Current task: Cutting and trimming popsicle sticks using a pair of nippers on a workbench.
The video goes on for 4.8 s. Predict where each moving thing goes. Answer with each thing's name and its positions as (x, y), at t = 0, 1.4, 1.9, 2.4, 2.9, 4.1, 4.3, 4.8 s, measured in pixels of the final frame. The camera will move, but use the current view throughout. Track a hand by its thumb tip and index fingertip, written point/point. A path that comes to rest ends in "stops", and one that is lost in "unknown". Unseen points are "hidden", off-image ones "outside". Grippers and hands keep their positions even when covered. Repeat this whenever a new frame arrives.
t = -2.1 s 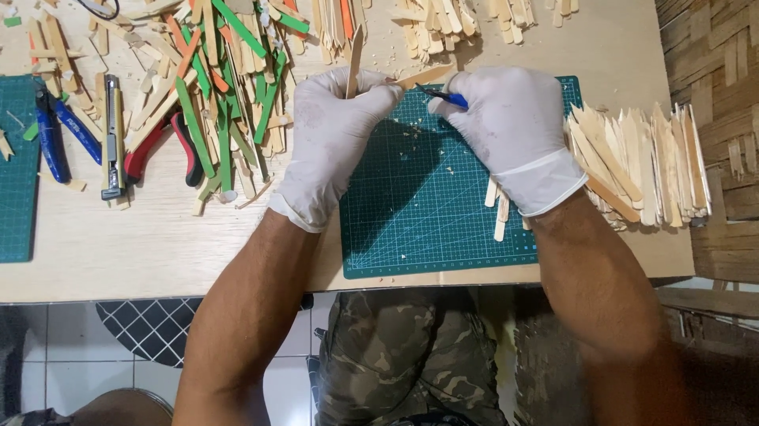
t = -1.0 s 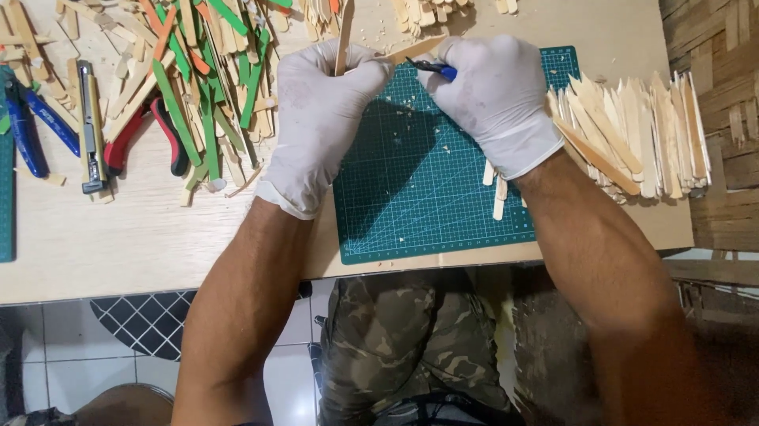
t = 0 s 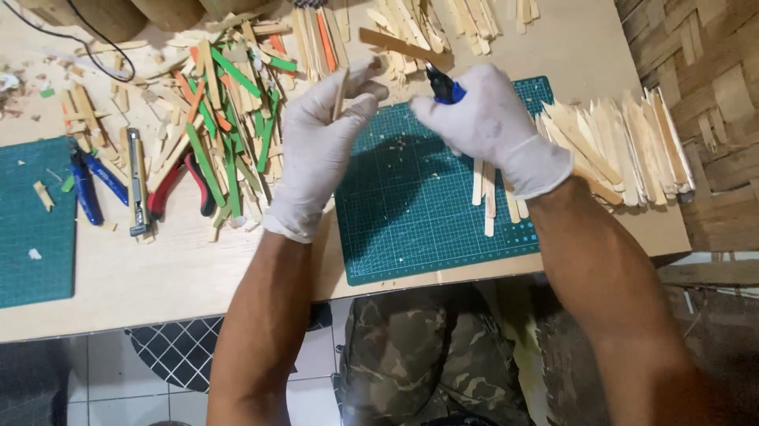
blue-handled nippers: (446, 89) (420, 115) (420, 114) (421, 114) (420, 114) (417, 103) (429, 98) (495, 36)
notched wooden popsicle stick: (406, 49) (391, 56) (386, 58) (392, 64) (392, 64) hidden hidden (421, 61)
pointed wooden popsicle stick: (340, 93) (347, 90) (348, 89) (354, 90) (354, 91) (347, 106) (347, 99) (366, 106)
left hand: (377, 98)/(374, 61) (386, 97)/(379, 75) (382, 97)/(375, 73) (386, 99)/(381, 80) (381, 99)/(380, 81) (372, 96)/(373, 98) (371, 93)/(372, 80) (394, 103)/(397, 90)
right hand: (420, 105)/(441, 136) (413, 116)/(413, 96) (410, 114)/(410, 94) (413, 119)/(423, 122) (386, 112)/(415, 107) (377, 109)/(417, 106) (390, 113)/(430, 113) (451, 37)/(450, 46)

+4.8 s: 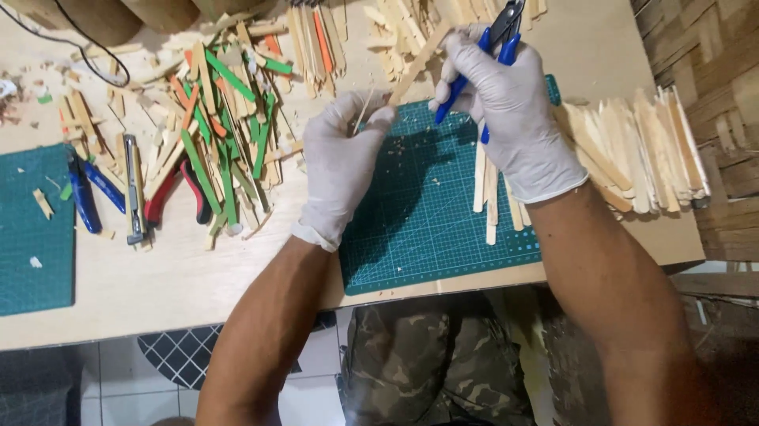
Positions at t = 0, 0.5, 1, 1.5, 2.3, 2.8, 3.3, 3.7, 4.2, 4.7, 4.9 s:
blue-handled nippers: (496, 39) (523, 30) (499, 45) (430, 94) (424, 120) (424, 120) (424, 120) (424, 121) (423, 121) (411, 117) (413, 114)
notched wooden popsicle stick: (419, 65) (428, 67) (421, 75) (373, 76) (388, 81) (391, 83) (390, 84) (390, 85) (387, 86) (375, 83) (380, 83)
pointed wooden popsicle stick: (363, 112) (333, 99) (341, 115) (334, 96) (341, 103) (344, 103) (345, 102) (345, 102) (342, 103) (332, 102) (341, 105)
left hand: (391, 109)/(394, 95) (365, 93)/(374, 78) (389, 105)/(377, 77) (372, 101)/(378, 95) (384, 101)/(388, 86) (387, 107)/(398, 103) (386, 107)/(397, 103) (386, 108)/(397, 97) (385, 111)/(398, 112) (366, 101)/(379, 130) (369, 101)/(388, 128)
right hand: (450, 41)/(449, 50) (474, 27)/(478, 31) (440, 45)/(451, 53) (392, 101)/(393, 93) (398, 105)/(428, 139) (402, 109)/(430, 141) (403, 112)/(426, 138) (402, 112)/(426, 137) (406, 116)/(425, 136) (369, 140)/(397, 120) (370, 123)/(412, 130)

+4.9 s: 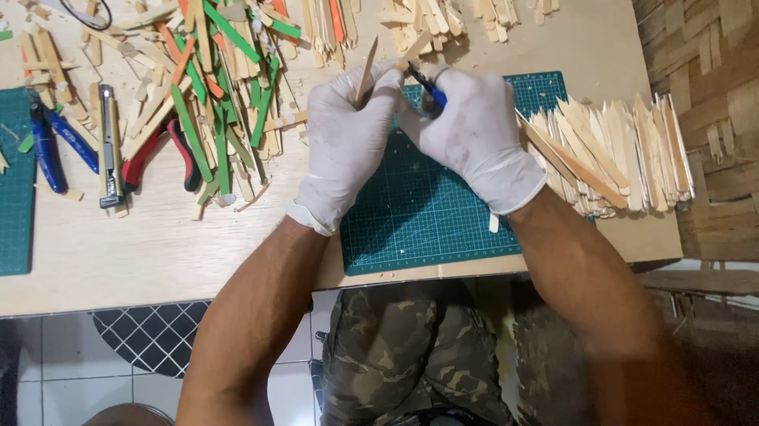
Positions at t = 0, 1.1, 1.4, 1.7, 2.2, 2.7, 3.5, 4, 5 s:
blue-handled nippers: (433, 92) (433, 93) (427, 90) (424, 93) (430, 95) (505, 43) (499, 40) (443, 100) (443, 99)
notched wooden popsicle stick: (412, 52) (411, 62) (409, 57) (408, 53) (407, 55) (432, 72) (396, 59) (375, 53) (388, 61)
pointed wooden popsicle stick: (366, 71) (371, 79) (365, 84) (363, 72) (360, 67) (382, 83) (321, 65) (331, 49) (348, 56)
left hand: (397, 70)/(413, 101) (399, 78)/(409, 107) (389, 79)/(395, 118) (396, 77)/(407, 69) (402, 72)/(409, 70) (417, 93)/(419, 83) (395, 56)/(390, 62) (373, 35)/(373, 59) (379, 59)/(389, 74)
right hand: (388, 97)/(429, 109) (410, 83)/(432, 102) (400, 82)/(435, 99) (402, 87)/(429, 97) (419, 100)/(434, 104) (457, 59)/(450, 60) (435, 44)/(440, 50) (427, 92)/(437, 99) (420, 96)/(432, 100)

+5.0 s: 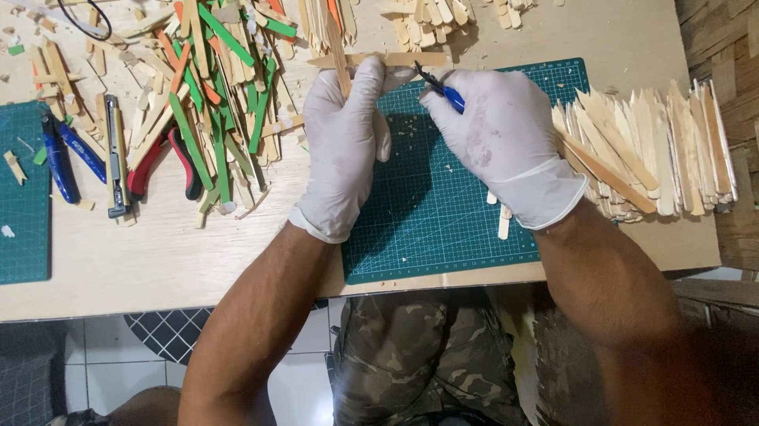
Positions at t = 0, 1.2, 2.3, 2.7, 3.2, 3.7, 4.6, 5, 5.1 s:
blue-handled nippers: (448, 95) (450, 86) (451, 84) (450, 88) (437, 114) (451, 116) (478, 66) (482, 53) (483, 54)
notched wooden popsicle stick: (382, 59) (382, 60) (360, 65) (396, 47) (392, 39) (433, 19) (420, 19) (438, 30) (441, 32)
pointed wooden popsicle stick: (338, 57) (342, 58) (348, 78) (352, 60) (355, 66) (376, 72) (354, 69) (367, 76) (370, 75)
left hand: (372, 58)/(385, 73) (377, 59)/(397, 46) (381, 65)/(394, 62) (392, 71)/(384, 34) (398, 75)/(404, 55) (427, 80)/(424, 72) (397, 75)/(398, 58) (410, 81)/(410, 62) (412, 87)/(411, 64)
right hand: (422, 93)/(438, 96) (411, 95)/(453, 112) (427, 75)/(459, 91) (414, 99)/(452, 129) (392, 152)/(449, 171) (412, 149)/(474, 174) (426, 82)/(433, 102) (420, 74)/(428, 78) (423, 78)/(422, 74)

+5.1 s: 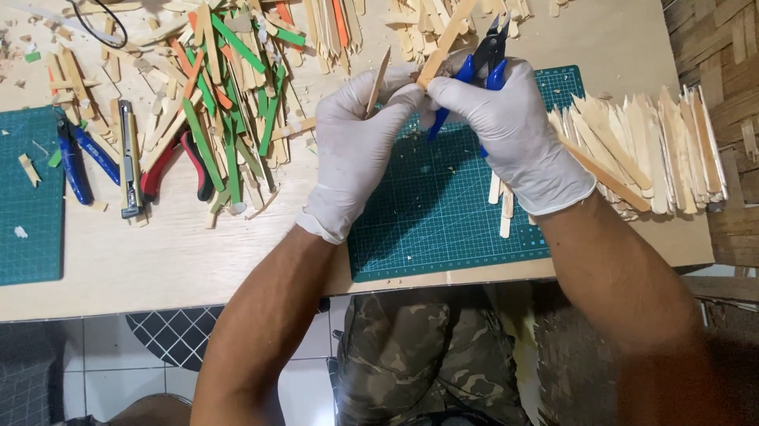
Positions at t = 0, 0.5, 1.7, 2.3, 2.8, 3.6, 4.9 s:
blue-handled nippers: (485, 60) (482, 61) (448, 103) (447, 106) (446, 105) stops
notched wooden popsicle stick: (446, 40) (447, 47) (433, 44) (451, 60) (450, 66) (449, 71) (442, 61)
pointed wooden popsicle stick: (378, 80) (383, 81) (369, 81) (380, 84) (382, 85) (377, 75) (363, 71)
left hand: (418, 91)/(417, 70) (428, 104)/(433, 97) (399, 82)/(401, 61) (396, 85)/(406, 69) (396, 87)/(409, 73) (398, 82)/(409, 92) (392, 79)/(405, 83)
right hand: (428, 83)/(427, 80) (435, 93)/(426, 83) (424, 102)/(440, 95) (424, 106)/(447, 102) (425, 110)/(447, 103) (405, 120)/(463, 128) (418, 104)/(451, 101)

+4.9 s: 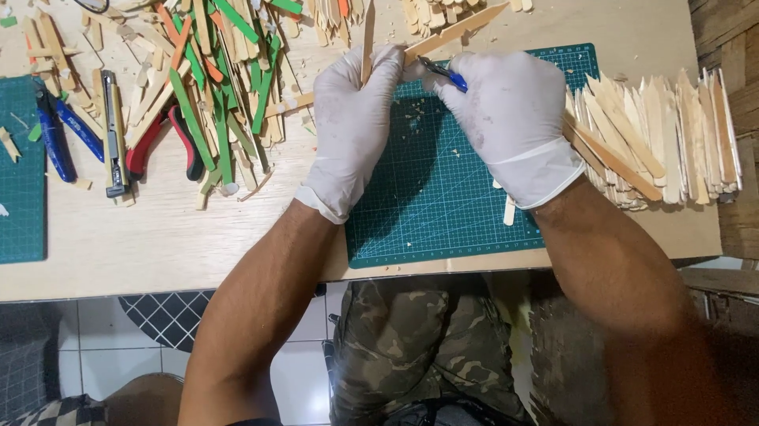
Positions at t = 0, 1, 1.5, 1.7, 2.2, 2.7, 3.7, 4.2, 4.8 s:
blue-handled nippers: (452, 78) (454, 91) (450, 81) (453, 87) (490, 51) (491, 52) (454, 72) stops
notched wooden popsicle stick: (454, 32) (471, 47) (460, 19) (462, 19) (488, 0) (477, 5) outside outside outside
pointed wooden popsicle stick: (368, 41) (370, 44) (366, 38) (366, 39) (370, 48) (393, 66) (341, 33) (345, 38) (347, 37)
left hand: (399, 50)/(413, 56) (407, 52)/(420, 59) (401, 42)/(414, 50) (400, 40)/(414, 41) (420, 60)/(418, 37) (431, 76)/(429, 49) (410, 36)/(406, 29) (414, 37)/(410, 31) (417, 40)/(410, 32)
right hand: (425, 81)/(459, 78) (417, 110)/(452, 149) (415, 90)/(443, 112) (420, 94)/(444, 94) (432, 50)/(443, 39) (438, 58)/(463, 84) (424, 76)/(441, 53) (423, 80)/(440, 44) (425, 79)/(446, 43)

